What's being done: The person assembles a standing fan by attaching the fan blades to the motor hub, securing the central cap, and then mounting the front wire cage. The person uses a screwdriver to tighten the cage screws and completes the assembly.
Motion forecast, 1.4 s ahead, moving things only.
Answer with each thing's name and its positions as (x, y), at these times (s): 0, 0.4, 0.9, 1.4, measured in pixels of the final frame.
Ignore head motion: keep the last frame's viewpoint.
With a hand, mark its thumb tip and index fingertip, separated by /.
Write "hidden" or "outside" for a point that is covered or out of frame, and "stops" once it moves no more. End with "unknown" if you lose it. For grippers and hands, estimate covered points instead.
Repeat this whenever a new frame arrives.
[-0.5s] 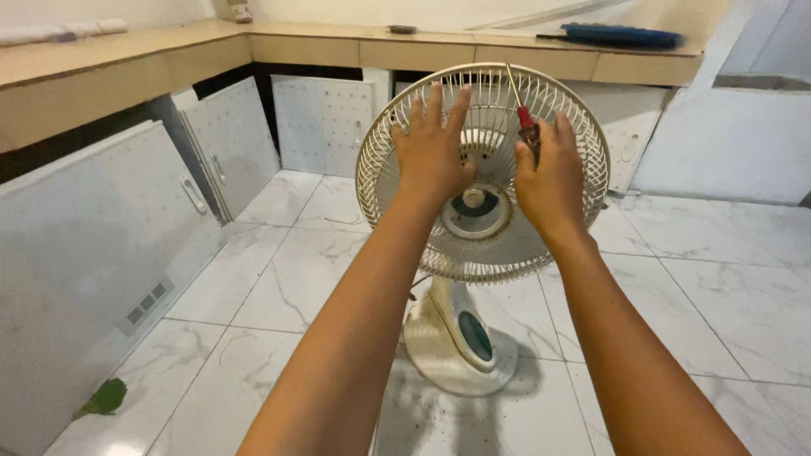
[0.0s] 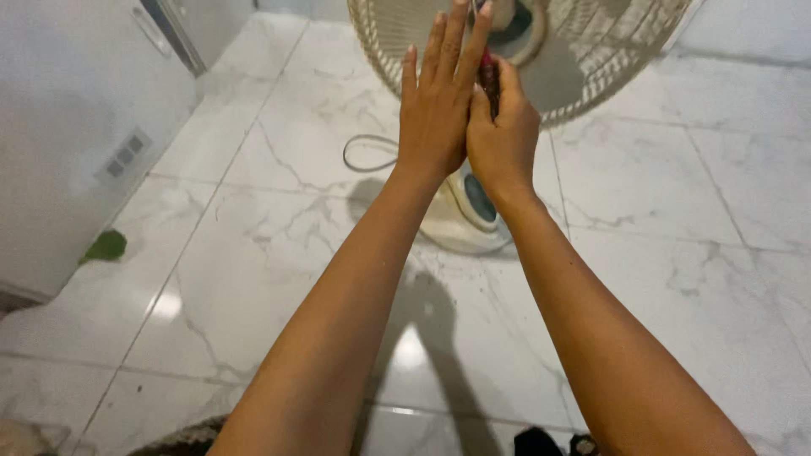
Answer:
red-handled screwdriver: (487, 66) (435, 315) (425, 315) hidden
left hand: (479, 87)/(478, 23) (429, 310)/(433, 271) (422, 314)/(430, 283) (485, 113)/(500, 59)
right hand: (478, 90)/(483, 60) (427, 300)/(423, 301) (429, 311)/(435, 289) (494, 123)/(504, 72)

